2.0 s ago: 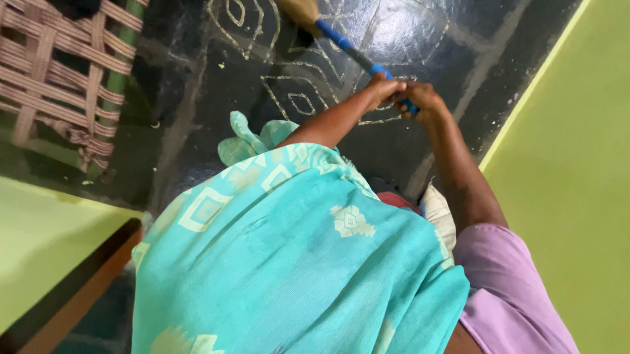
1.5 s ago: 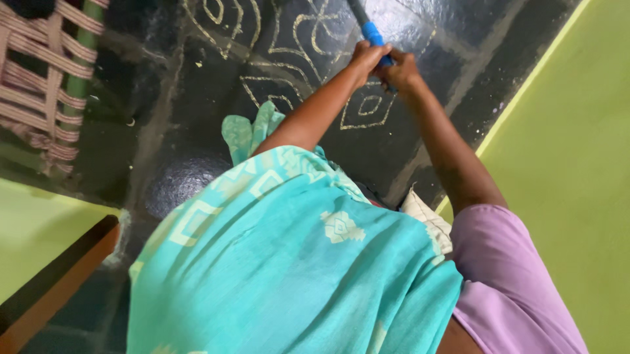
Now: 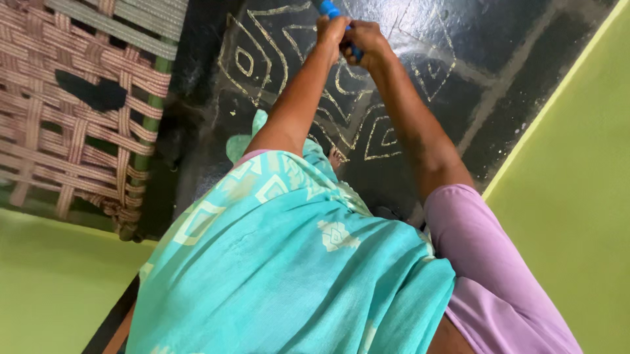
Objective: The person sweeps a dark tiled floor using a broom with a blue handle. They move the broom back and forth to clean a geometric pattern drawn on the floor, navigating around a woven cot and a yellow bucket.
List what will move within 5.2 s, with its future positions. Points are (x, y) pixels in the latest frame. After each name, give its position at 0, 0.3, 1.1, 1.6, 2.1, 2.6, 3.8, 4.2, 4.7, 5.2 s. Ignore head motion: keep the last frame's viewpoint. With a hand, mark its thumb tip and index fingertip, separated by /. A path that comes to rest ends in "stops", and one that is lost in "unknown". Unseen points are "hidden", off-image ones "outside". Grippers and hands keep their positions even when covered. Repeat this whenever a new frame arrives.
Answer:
grass broom with blue handle: (326, 7) outside outside outside outside outside (376, 11) (371, 6) outside outside
left hand: (350, 16)/(345, 20) (347, 5)/(341, 8) outside outside outside (332, 36)/(329, 33) (399, 42)/(394, 45) (421, 52)/(416, 52) outside outside
right hand: (343, 33)/(342, 30) (335, 26)/(335, 16) (266, 2)/outside outside outside (322, 55)/(322, 52) (390, 48)/(386, 50) (412, 61)/(413, 61) (422, 6)/outside outside

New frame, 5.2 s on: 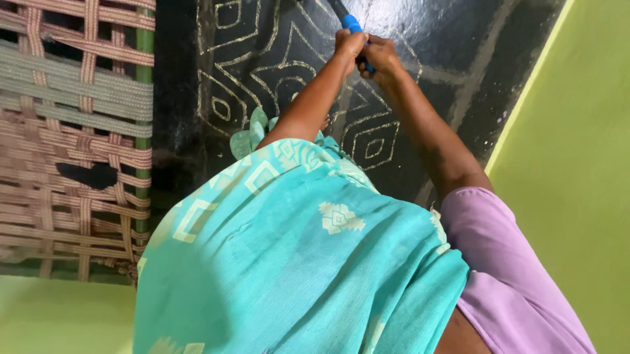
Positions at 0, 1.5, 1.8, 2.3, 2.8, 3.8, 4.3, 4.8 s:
grass broom with blue handle: (340, 9) outside outside (304, 12) outside outside (355, 34) outside
left hand: (368, 34)/(365, 37) outside outside (269, 13)/(269, 11) outside outside (307, 50)/(308, 47) (326, 48)/(322, 25)
right hand: (360, 46)/(354, 41) outside outside outside outside outside (317, 12)/(315, 20) (323, 1)/(325, 7)

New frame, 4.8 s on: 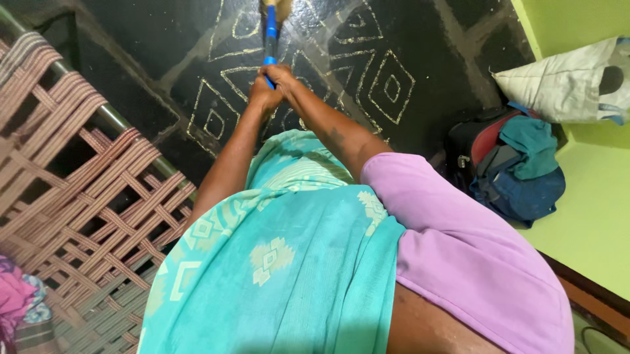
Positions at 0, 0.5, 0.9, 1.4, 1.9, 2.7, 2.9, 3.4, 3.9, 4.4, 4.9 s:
grass broom with blue handle: (272, 30) (371, 24) (384, 28) outside (423, 9) outside outside outside outside outside outside
left hand: (287, 89)/(270, 78) (355, 74)/(348, 64) (366, 68)/(363, 58) (346, 52)/(325, 40) (396, 55)/(386, 49) (351, 34)/(349, 27) (347, 7)/outside outside outside outside outside
right hand: (255, 65)/(260, 66) (333, 45)/(336, 47) (339, 44)/(341, 44) (317, 24)/(321, 26) (383, 24)/(385, 26) (342, 0)/(344, 2) outside outside outside outside outside

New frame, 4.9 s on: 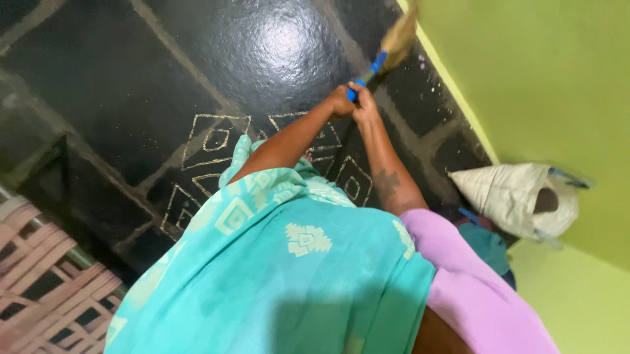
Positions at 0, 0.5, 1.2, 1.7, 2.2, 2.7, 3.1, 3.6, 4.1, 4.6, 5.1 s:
grass broom with blue handle: (376, 66) (371, 47) (282, 9) (255, 40) (186, 77) (245, 120) (200, 142) (195, 131) (289, 125) (209, 94) (215, 107)
left hand: (362, 111)/(357, 101) (358, 79)/(354, 69) (297, 73)/(297, 69) (269, 96)/(266, 101) (236, 129)/(234, 132) (248, 160)/(246, 161) (211, 187)/(208, 189) (224, 183)/(219, 184) (283, 150)/(276, 143) (240, 141)/(228, 138) (238, 158)/(229, 155)
right hand: (346, 78)/(346, 81) (334, 50)/(333, 54) (278, 52)/(278, 54) (245, 90)/(256, 80) (202, 129)/(208, 115) (218, 163)/(225, 154) (186, 189)/(192, 180) (203, 174)/(208, 166) (250, 145)/(255, 140) (210, 137)/(213, 131) (217, 154)/(220, 146)

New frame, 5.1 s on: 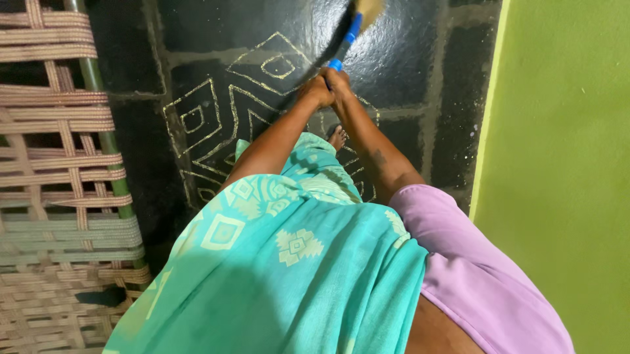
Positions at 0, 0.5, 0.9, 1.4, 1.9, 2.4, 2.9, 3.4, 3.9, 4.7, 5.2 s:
grass broom with blue handle: (351, 35) (325, 83) (263, 36) (184, 42) (203, 58) outside (257, 48) (262, 2) (280, 14) (291, 4) outside
left hand: (335, 94)/(324, 85) (302, 108)/(296, 101) (266, 89)/(254, 84) (268, 91)/(256, 97) (268, 72)/(260, 78) (301, 34)/(295, 39) (337, 50)/(335, 53) (349, 43)/(348, 45) (357, 56)/(354, 58) (309, 52)/(303, 49) (203, 14)/(194, 10)
right hand: (313, 76)/(319, 73) (266, 94)/(271, 88) (244, 82)/(247, 73) (237, 96)/(232, 80) (250, 93)/(243, 79) (268, 39)/(258, 13) (323, 73)/(305, 62) (317, 49)/(303, 22) (322, 56)/(314, 36) (280, 54)/(284, 40) (185, 8)/outside

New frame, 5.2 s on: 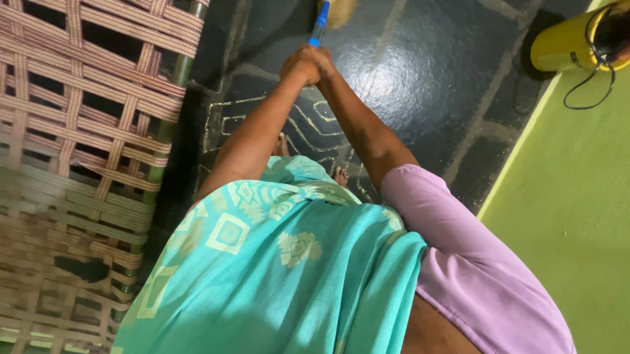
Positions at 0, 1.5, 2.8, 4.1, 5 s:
grass broom with blue handle: (322, 20) (408, 114) (470, 127) (498, 122) (514, 35)
left hand: (313, 71)/(306, 64) (365, 128)/(366, 119) (425, 141)/(421, 128) (453, 148)/(447, 133) (473, 73)/(466, 61)
right hand: (296, 56)/(302, 49) (370, 95)/(368, 96) (428, 115)/(430, 117) (456, 119)/(454, 123) (467, 49)/(469, 51)

